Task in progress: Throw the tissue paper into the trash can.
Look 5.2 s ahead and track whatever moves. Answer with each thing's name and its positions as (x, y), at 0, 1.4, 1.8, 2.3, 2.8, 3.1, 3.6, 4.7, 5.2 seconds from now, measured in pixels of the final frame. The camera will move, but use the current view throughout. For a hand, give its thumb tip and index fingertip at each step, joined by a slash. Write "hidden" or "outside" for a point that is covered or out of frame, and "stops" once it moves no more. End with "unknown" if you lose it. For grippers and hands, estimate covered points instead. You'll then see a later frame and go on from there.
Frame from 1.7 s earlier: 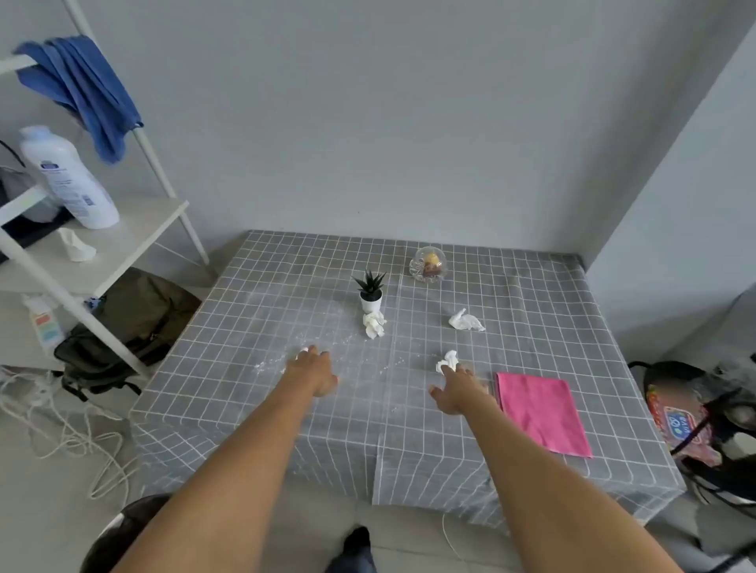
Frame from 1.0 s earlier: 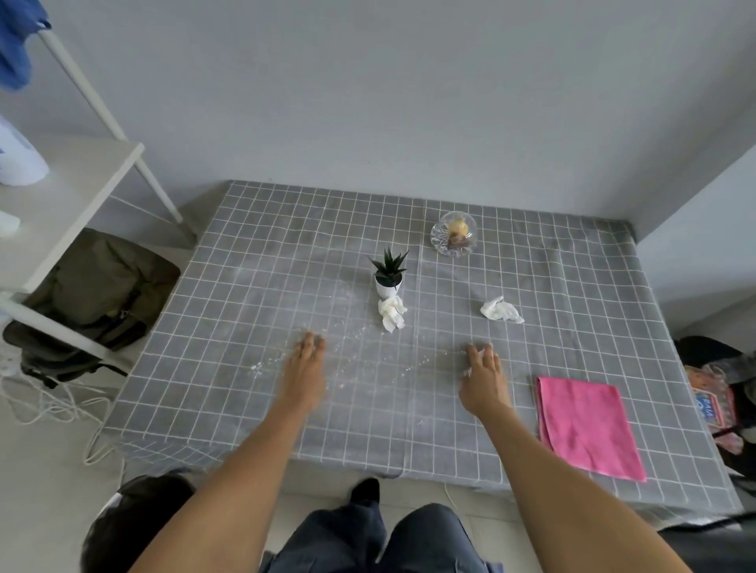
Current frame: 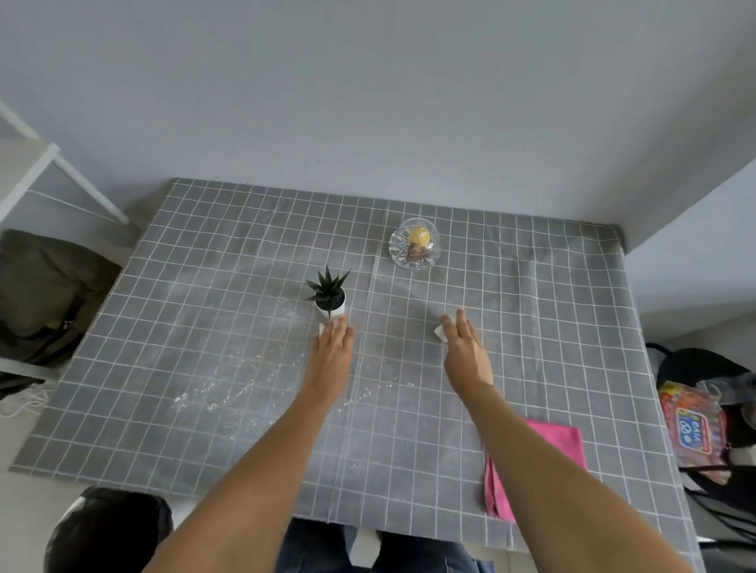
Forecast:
crumpled white tissue: (325, 327) (207, 379) (10, 514) outside outside outside outside hidden hidden
crumpled white tissue: (442, 332) hidden hidden outside outside outside (47, 557) hidden hidden
left hand: (337, 353)/(350, 318) (203, 420)/(203, 367) (25, 546)/outside outside outside outside outside outside outside
right hand: (464, 350)/(448, 313) (332, 382)/(302, 353) (162, 450)/(117, 427) outside outside (18, 556)/outside (64, 569)/(28, 552) outside outside

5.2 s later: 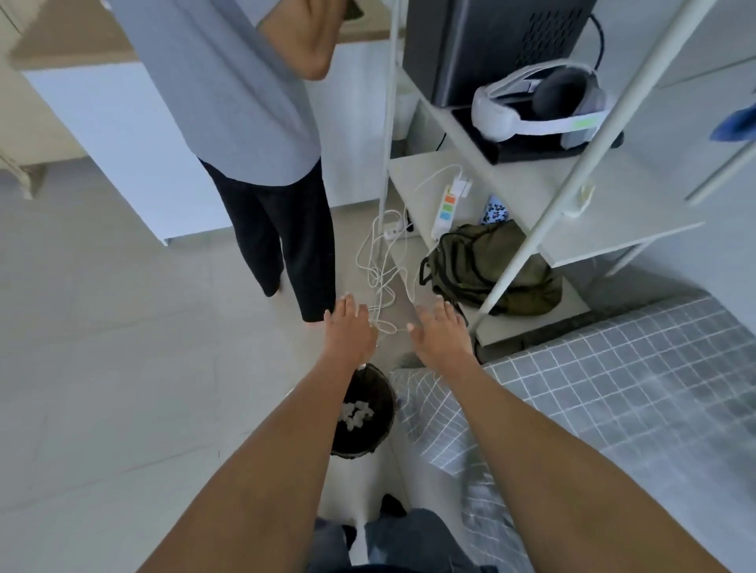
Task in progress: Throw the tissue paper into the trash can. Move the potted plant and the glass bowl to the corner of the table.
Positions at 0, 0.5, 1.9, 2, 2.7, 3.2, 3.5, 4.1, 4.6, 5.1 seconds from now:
small plant in white pot: outside outside outside outside outside outside outside outside (755, 483) (680, 380)
left hand: (373, 324)/(361, 298) (456, 340)/(453, 306) outside outside outside outside outside outside outside/(752, 445) (682, 398)/(681, 348)
right hand: (414, 323)/(421, 300) (514, 384)/(537, 362) outside outside outside outside outside outside outside (710, 441)/outside

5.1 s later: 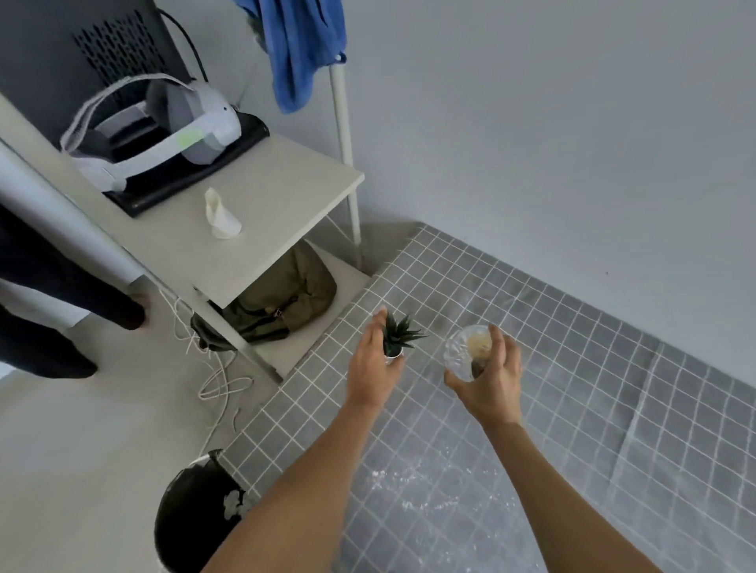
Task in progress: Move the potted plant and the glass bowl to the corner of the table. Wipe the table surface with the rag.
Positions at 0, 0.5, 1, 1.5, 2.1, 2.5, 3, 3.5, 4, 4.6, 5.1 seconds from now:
small plant in white pot: (396, 339) (394, 298) (400, 289) stops
glass bowl with ornaments: (472, 352) (445, 297) (449, 284) stops
left hand: (405, 353)/(383, 310) (405, 309)/(383, 273) (414, 294)/(383, 265) (405, 322)/(364, 282) (458, 417)/(440, 373) (532, 551)/(520, 485) outside outside outside outside outside
right hand: (442, 376)/(488, 326) (421, 315)/(456, 273) (422, 298)/(459, 262) (446, 333)/(486, 307) (514, 448)/(548, 424) outside/(633, 563) outside outside outside outside outside

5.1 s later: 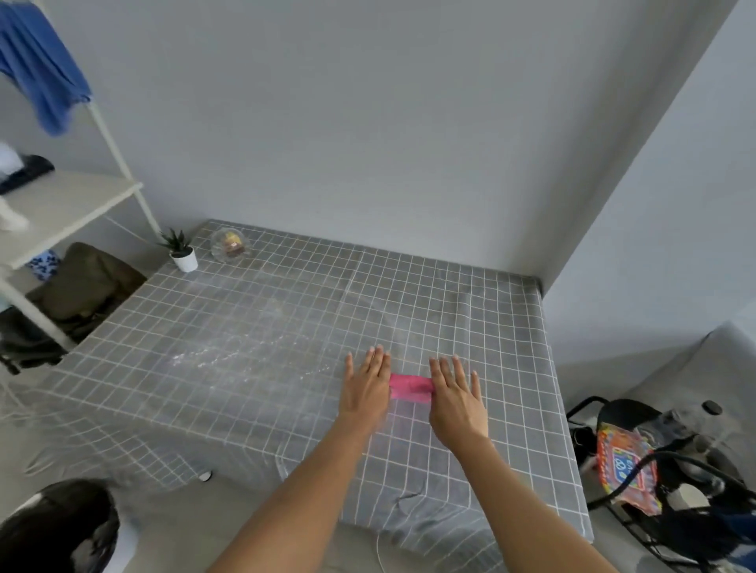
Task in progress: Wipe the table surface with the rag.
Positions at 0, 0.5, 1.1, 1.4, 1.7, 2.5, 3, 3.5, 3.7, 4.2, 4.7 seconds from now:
pink rag: (410, 388) (262, 376) (192, 363) (212, 316) (217, 309) (203, 331) (212, 336) (251, 345) (233, 347) (228, 358) (168, 350)
left hand: (386, 384)/(385, 343) (230, 370)/(235, 334) (157, 352)/(166, 318) (184, 308)/(187, 279) (190, 312)/(194, 285) (154, 315)/(160, 297) (150, 316)/(160, 299) (148, 316)/(159, 300) (131, 328)/(143, 311) stops
right hand: (442, 391)/(438, 349) (289, 376)/(287, 336) (218, 353)/(217, 318) (237, 311)/(234, 280) (239, 318)/(238, 289) (182, 320)/(219, 308) (181, 327)/(218, 306) (236, 334)/(256, 315) (218, 332)/(244, 314) (214, 350)/(233, 327) (147, 344)/(169, 320)

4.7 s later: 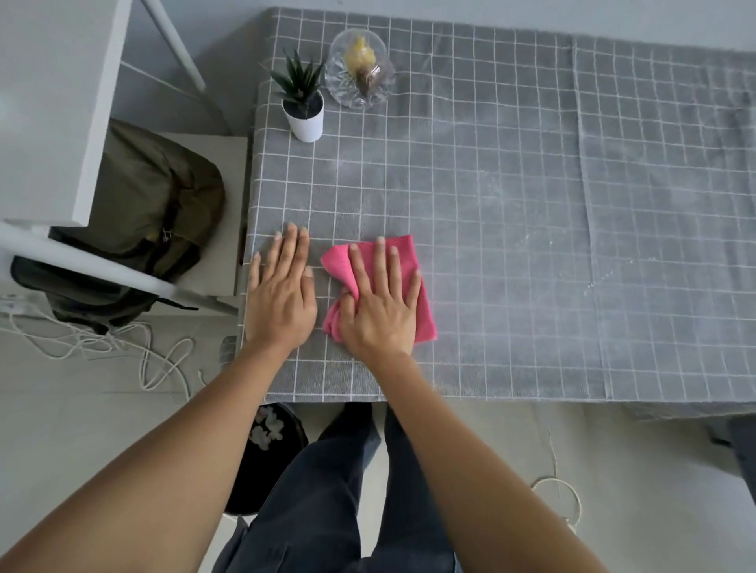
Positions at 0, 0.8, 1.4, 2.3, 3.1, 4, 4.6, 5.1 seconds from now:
pink rag: (379, 289) (383, 303) (461, 305) (397, 302) (409, 331) (387, 343) (478, 311) (415, 262)
left hand: (305, 270)/(299, 232) (305, 270)/(297, 232) (290, 288)/(284, 249) (289, 288)/(280, 248) (294, 322)/(284, 282) (292, 321)/(282, 282) (295, 305)/(284, 266) (303, 211)/(297, 177)
right hand: (351, 290)/(360, 244) (357, 295)/(375, 250) (434, 285)/(466, 253) (370, 288)/(395, 249) (383, 317)/(404, 276) (359, 338)/(370, 293) (454, 290)/(478, 257) (390, 251)/(401, 211)

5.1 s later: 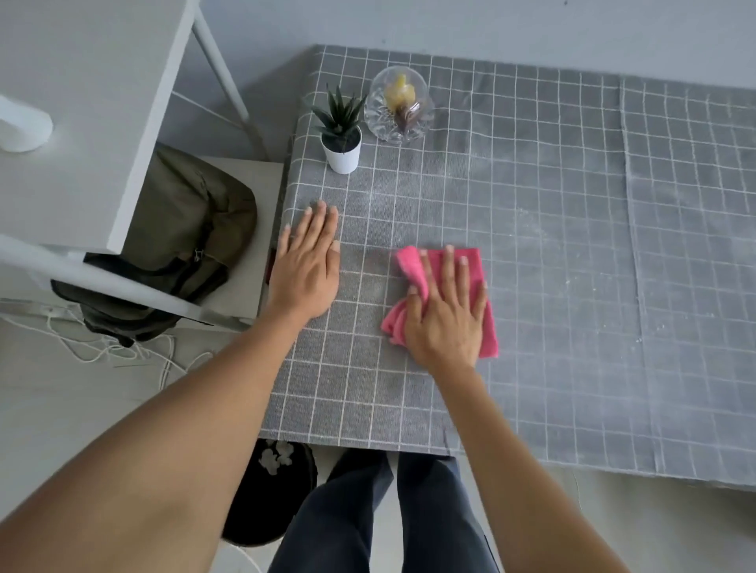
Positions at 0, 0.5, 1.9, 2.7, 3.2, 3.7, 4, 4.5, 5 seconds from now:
pink rag: (444, 301) (396, 318) (424, 262) (482, 231) (395, 209) (465, 198) (409, 210) (395, 219) (412, 208)
left hand: (332, 243)/(329, 207) (330, 243)/(326, 207) (330, 241)/(325, 205) (336, 208)/(328, 175) stops
right hand: (419, 288)/(433, 248) (366, 309)/(372, 270) (395, 244)/(410, 209) (457, 217)/(470, 184) (368, 196)/(378, 163) (441, 177)/(458, 152) (377, 205)/(380, 173) (365, 212)/(367, 180) (384, 201)/(386, 171)

